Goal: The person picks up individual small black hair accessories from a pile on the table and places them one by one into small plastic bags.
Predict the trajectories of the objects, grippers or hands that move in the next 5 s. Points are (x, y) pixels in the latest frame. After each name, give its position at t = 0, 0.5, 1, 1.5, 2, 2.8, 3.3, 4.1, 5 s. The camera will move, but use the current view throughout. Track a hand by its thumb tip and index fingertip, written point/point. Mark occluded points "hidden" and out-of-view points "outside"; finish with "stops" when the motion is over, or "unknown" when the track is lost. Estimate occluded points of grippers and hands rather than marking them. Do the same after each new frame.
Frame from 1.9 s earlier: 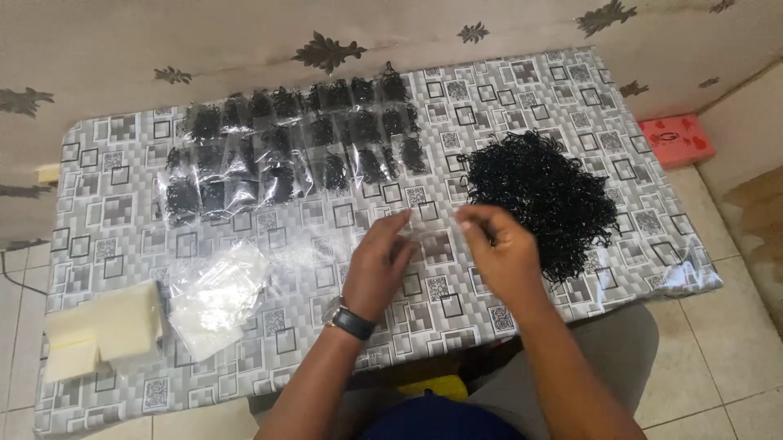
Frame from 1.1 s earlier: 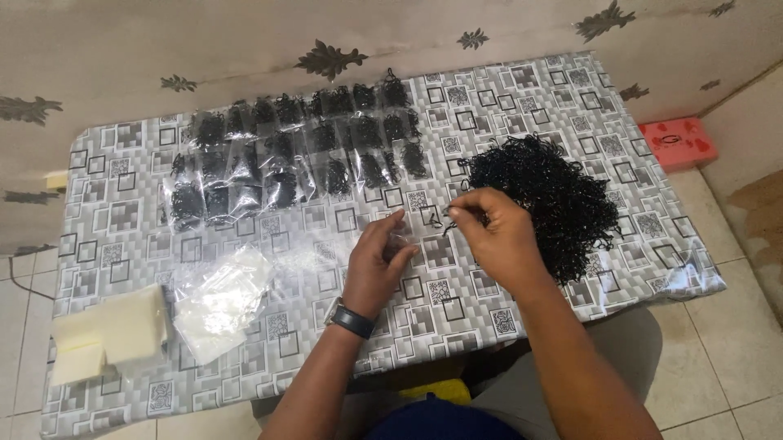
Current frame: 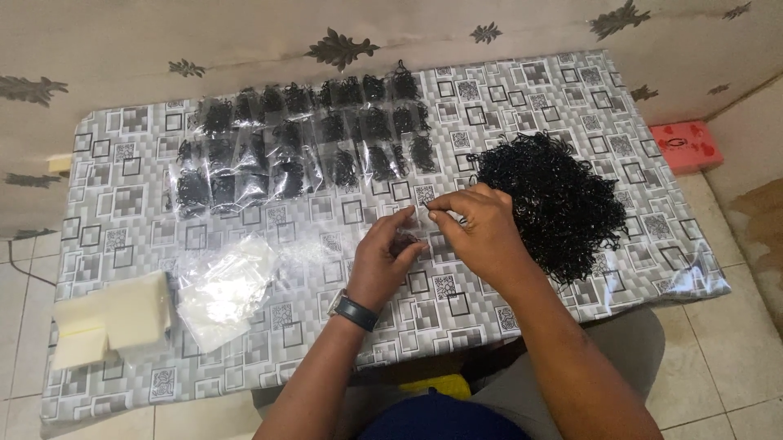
left hand: (424, 247)/(411, 207) (424, 247)/(410, 207) (425, 247)/(411, 208) (427, 249)/(412, 209) (426, 250)/(413, 208) (421, 244)/(404, 206) (425, 247)/(410, 209) (425, 248)/(410, 210) (426, 236)/(433, 209)
right hand: (435, 213)/(429, 212) (444, 229)/(437, 220) (512, 224)/(519, 206) (503, 211)/(502, 209) (442, 218)/(433, 211) (437, 233)/(426, 230) (514, 232)/(517, 216) (516, 204)/(515, 203) (487, 216)/(485, 214)

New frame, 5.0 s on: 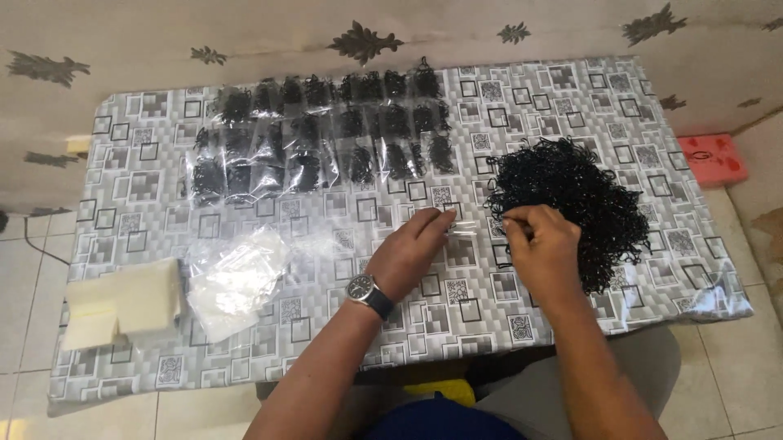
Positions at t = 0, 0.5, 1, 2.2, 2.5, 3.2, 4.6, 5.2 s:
small black hair band: (500, 220) (459, 210) (448, 211) (446, 215) hidden hidden hidden hidden
left hand: (445, 239)/(454, 211) (437, 238)/(435, 201) (440, 238)/(433, 196) (438, 237)/(429, 197) (441, 236)/(430, 197) (441, 238)/(430, 197) (438, 235)/(425, 197) (435, 231)/(420, 196)
right hand: (509, 221)/(506, 219) (468, 213)/(467, 207) (458, 212)/(458, 206) (464, 218)/(452, 206) (479, 206)/(476, 195) (466, 203)/(461, 188) (518, 234)/(539, 211) (479, 253)/(472, 243)

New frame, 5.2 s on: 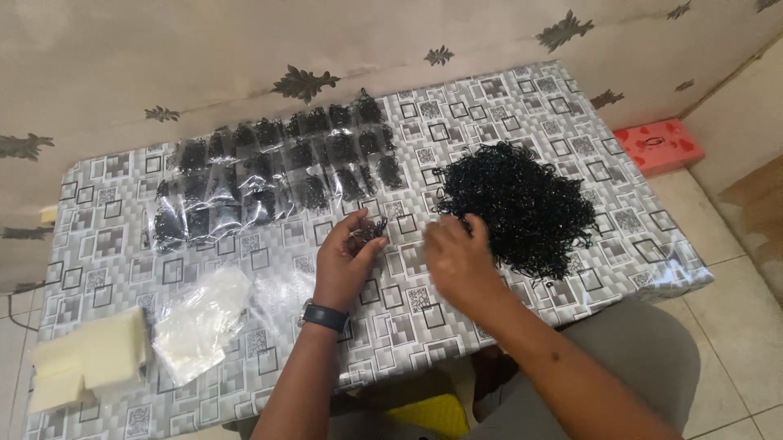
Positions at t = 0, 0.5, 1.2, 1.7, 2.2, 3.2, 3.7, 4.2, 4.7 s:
small bunch of black hair bands: (366, 232) (366, 233) (367, 239) (378, 248) (377, 253) (367, 251) (370, 248) (374, 252) (377, 249)
small black hair band: hidden hidden hidden (404, 220) (395, 240) hidden hidden hidden hidden
left hand: (383, 240)/(365, 209) (384, 242)/(365, 209) (386, 250)/(366, 211) (396, 265)/(384, 220) (397, 266)/(383, 221) (389, 266)/(366, 221) (391, 265)/(372, 224) stops
right hand: (431, 256)/(425, 248) (482, 212)/(482, 204) (454, 213)/(449, 205) (411, 226)/(401, 218) (404, 229)/(396, 229) (412, 216)/(402, 206) (475, 214)/(469, 208) (401, 230)/(394, 226) (418, 225)/(406, 217)

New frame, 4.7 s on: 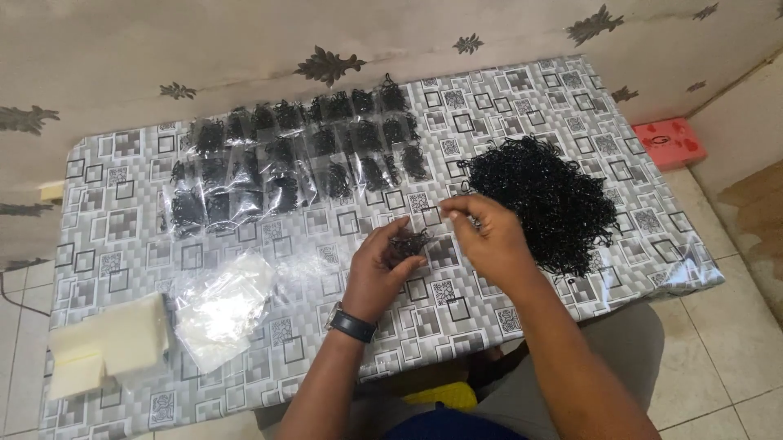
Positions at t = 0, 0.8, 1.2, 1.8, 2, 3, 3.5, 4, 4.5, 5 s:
left hand: (426, 262)/(407, 216) (408, 251)/(398, 224) (415, 256)/(410, 230) (407, 250)/(402, 232) (407, 251)/(400, 228) (424, 267)/(415, 231) (423, 266)/(414, 229) (417, 260)/(410, 228) (421, 268)/(415, 233) (415, 263)/(405, 224)
right hand: (453, 222)/(441, 214) (486, 215)/(481, 212) (431, 222)/(426, 214) (484, 224)/(488, 209) (494, 218)/(490, 210) (423, 233)/(414, 229) (431, 230)/(408, 226) (467, 247)/(460, 242) (430, 232)/(422, 223) (450, 235)/(437, 226)

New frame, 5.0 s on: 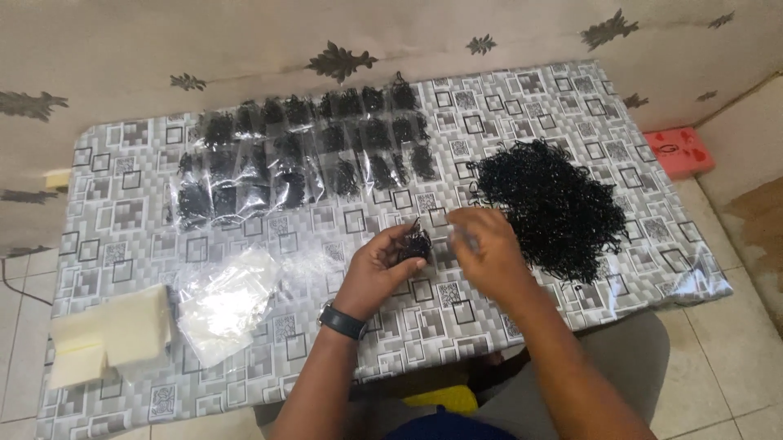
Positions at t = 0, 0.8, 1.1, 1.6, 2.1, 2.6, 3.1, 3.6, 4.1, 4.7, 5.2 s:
small bunch of black hair bands: (414, 246) (415, 251) (415, 251) (416, 252) (419, 250) (417, 250) (419, 253) (419, 248) (402, 239) (396, 238) (258, 195)
left hand: (423, 263)/(413, 224) (426, 266)/(418, 230) (426, 265)/(419, 230) (428, 264)/(422, 231) (426, 264)/(424, 232) (426, 263)/(421, 231) (428, 266)/(424, 233) (427, 266)/(421, 231) (412, 253)/(402, 223) (405, 249)/(398, 228) (281, 214)/(255, 189)
right hand: (459, 237)/(446, 226) (464, 240)/(445, 219) (472, 239)/(449, 224) (475, 238)/(477, 229) (467, 233)/(462, 226) (468, 246)/(470, 225) (454, 230)/(449, 225) (452, 229)/(435, 223) (437, 254)/(437, 236) stops

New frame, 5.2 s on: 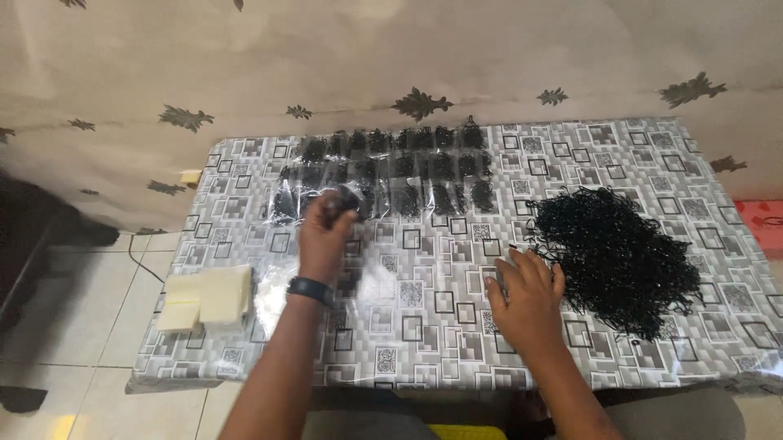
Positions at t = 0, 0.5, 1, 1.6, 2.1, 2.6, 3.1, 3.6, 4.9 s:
small bunch of black hair bands: (343, 202) (288, 191) (286, 204) stops
left hand: (358, 219)/(342, 196) (294, 197)/(270, 163) (357, 216)/(342, 171) (377, 220)/(369, 190) (378, 222)/(376, 201) (384, 210)/(372, 187) (397, 207)/(384, 173) (425, 311)/(425, 282) (421, 315)/(418, 290)
right hand: (489, 280)/(499, 265) (491, 281)/(496, 264) (490, 281)/(493, 264) (489, 276)/(495, 264) (488, 276)/(494, 263) (487, 277)/(494, 262) (489, 278)/(495, 264) (471, 277)/(469, 244) (595, 227)/(611, 208)

